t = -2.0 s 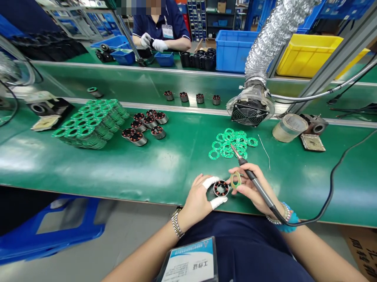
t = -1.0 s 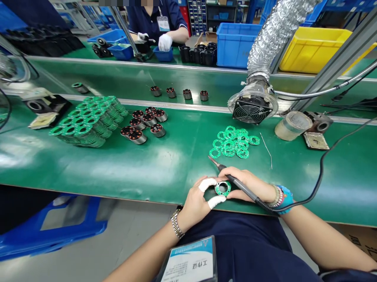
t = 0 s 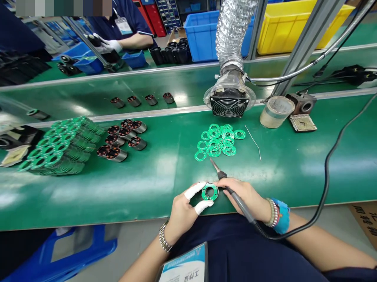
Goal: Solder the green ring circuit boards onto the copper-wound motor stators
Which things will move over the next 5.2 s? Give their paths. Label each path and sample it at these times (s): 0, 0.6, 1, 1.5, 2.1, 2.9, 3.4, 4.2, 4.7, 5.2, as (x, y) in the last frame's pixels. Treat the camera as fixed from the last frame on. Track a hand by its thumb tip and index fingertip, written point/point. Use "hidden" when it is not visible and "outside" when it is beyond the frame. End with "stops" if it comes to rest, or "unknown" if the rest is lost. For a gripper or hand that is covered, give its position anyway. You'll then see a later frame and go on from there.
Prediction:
soldering iron: (236, 197) (234, 193) (229, 195) (229, 197) (217, 198) (245, 203) (244, 202) (227, 200) (221, 203) (233, 201)
copper-wound motor stator: (210, 193) (209, 194) (208, 195) (207, 195) (200, 197) (207, 195) (207, 195) (209, 196) (203, 198) (208, 196)
green ring circuit board: (210, 192) (210, 192) (208, 193) (208, 193) (201, 196) (208, 193) (207, 193) (209, 193) (203, 195) (208, 195)
left hand: (210, 200)/(206, 185) (211, 202)/(207, 187) (209, 207)/(205, 184) (201, 194)/(200, 193) (204, 194)/(203, 195) (201, 195)/(201, 195) (201, 195)/(200, 196) (201, 198)/(203, 198) (209, 200)/(206, 200) (204, 198)/(203, 199)
right hand: (225, 193)/(215, 186) (220, 194)/(212, 184) (212, 199)/(206, 185) (212, 199)/(206, 184) (204, 191)/(194, 187) (226, 200)/(216, 197) (227, 200)/(217, 196) (210, 203)/(207, 187) (209, 196)/(199, 196) (215, 194)/(208, 192)

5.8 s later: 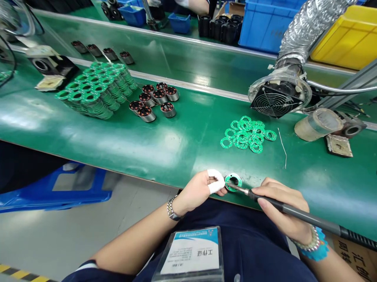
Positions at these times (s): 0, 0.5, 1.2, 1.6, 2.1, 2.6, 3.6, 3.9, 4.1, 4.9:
soldering iron: (284, 208) (273, 199) (257, 200) (258, 202) (256, 203) (250, 204) (289, 218) (292, 219) (306, 218) (269, 199)
left hand: (228, 184)/(225, 185) (228, 184)/(224, 185) (226, 196)/(225, 205) (227, 195)/(232, 198) (234, 192)/(229, 192) (233, 187)/(229, 189) stops
right hand: (260, 198)/(252, 195) (251, 191)/(243, 184) (239, 192)/(239, 179) (239, 193)/(239, 180) (242, 189)/(234, 185) (239, 190)/(230, 186) (265, 207)/(255, 201) (267, 207)/(258, 202) (278, 206)/(271, 200) (247, 194)/(251, 176)

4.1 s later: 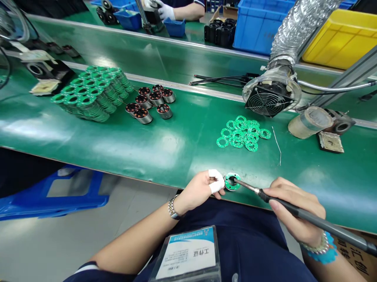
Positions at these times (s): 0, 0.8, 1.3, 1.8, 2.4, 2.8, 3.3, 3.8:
soldering iron: (295, 210) (262, 195) (254, 196) stops
left hand: (225, 186)/(222, 188) (226, 186)/(223, 188) (225, 188)/(222, 189) (217, 191)/(220, 184) (219, 191)/(220, 187) (225, 185)/(221, 192) (232, 188)/(221, 190) (225, 179)/(221, 186)
right hand: (269, 201)/(262, 195) (241, 191)/(244, 174) (233, 192)/(235, 177) stops

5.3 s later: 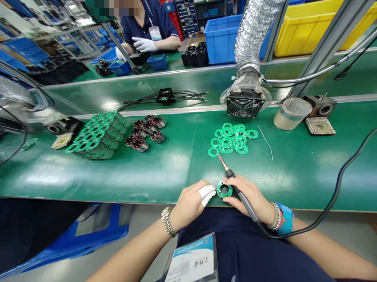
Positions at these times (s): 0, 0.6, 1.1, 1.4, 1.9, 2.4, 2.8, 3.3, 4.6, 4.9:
soldering iron: (244, 200) (243, 199) (244, 200) (248, 191) (243, 198) (243, 199) (243, 199) (242, 200) (279, 165) (271, 158)
copper-wound motor stator: (224, 190) (225, 190) (225, 191) (223, 192) (220, 193) (221, 192) (222, 191) (223, 191) (195, 108) (196, 85)
green ring circuit board: (224, 190) (225, 190) (225, 190) (223, 190) (221, 191) (221, 190) (223, 190) (223, 190) (193, 82) (197, 66)
left hand: (211, 195)/(215, 191) (217, 191)/(215, 196) (218, 186)/(215, 188) (217, 188)/(216, 192) (214, 190)/(213, 200) (214, 192)/(214, 197) (211, 195)/(214, 192) (216, 191)/(215, 196) (206, 128)/(199, 122) (202, 98)/(193, 95)
right hand: (225, 199)/(223, 186) (226, 199)/(223, 186) (225, 198)/(223, 186) (230, 197)/(226, 178) (225, 196)/(223, 185) (225, 198)/(222, 186) (225, 197)/(222, 186) (225, 197)/(222, 186) (259, 162)/(263, 150) (257, 159)/(259, 150)

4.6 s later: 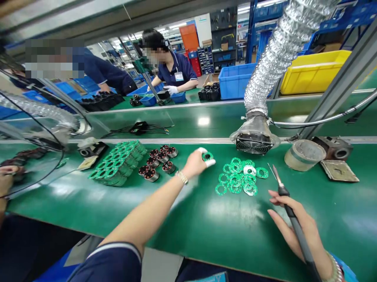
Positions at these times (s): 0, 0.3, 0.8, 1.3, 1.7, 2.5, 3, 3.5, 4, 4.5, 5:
soldering iron: (295, 223) (284, 210) (280, 214) (319, 231) (256, 193) (267, 246) (266, 250) (270, 256) (267, 256) (265, 270) (298, 267)
copper-wound motor stator: (207, 158) (211, 122) (159, 162) stops
green ring circuit board: (207, 156) (211, 120) (158, 160) stops
copper-wound motor stator: hidden hidden hidden hidden (155, 192) (200, 212) (207, 219) (208, 219) (214, 232) (228, 259) (224, 234)
left hand: (215, 163)/(208, 156) (213, 131)/(205, 128) (180, 149)/(174, 150) unknown
right hand: (271, 214)/(274, 200) (268, 208)/(270, 197) (263, 210)/(264, 198) (297, 222)/(289, 215) (251, 188)/(245, 184) (259, 243)/(248, 234) (253, 244)/(246, 234) (254, 246)/(249, 235) (248, 245)/(245, 238) (252, 255)/(245, 250) (279, 257)/(271, 245)

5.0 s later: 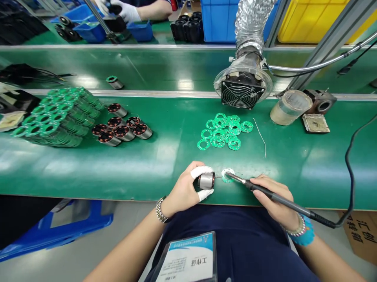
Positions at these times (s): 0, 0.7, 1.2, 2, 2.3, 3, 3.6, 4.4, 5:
soldering iron: (271, 195) (266, 191) (266, 191) (268, 194) (276, 196) (259, 185) (252, 181) (227, 178) (243, 180)
green ring circuit board: (228, 175) (228, 175) (228, 175) (228, 175) (228, 175) (233, 176) (229, 175) (215, 180) (213, 179)
left hand: (210, 189)/(212, 172) (210, 188)/(213, 173) (210, 188)/(213, 173) (211, 188)/(213, 173) (211, 189)/(212, 172) (212, 201)/(204, 164) (217, 193)/(212, 175) (213, 190)/(212, 178) (213, 190)/(212, 182)
right hand: (255, 191)/(250, 183) (249, 187)/(244, 182) (249, 188)/(244, 183) (250, 191)/(245, 184) (255, 186)/(250, 179) (236, 175)/(237, 163) (224, 187)/(226, 165) (208, 196)/(204, 170) (224, 185)/(219, 168)

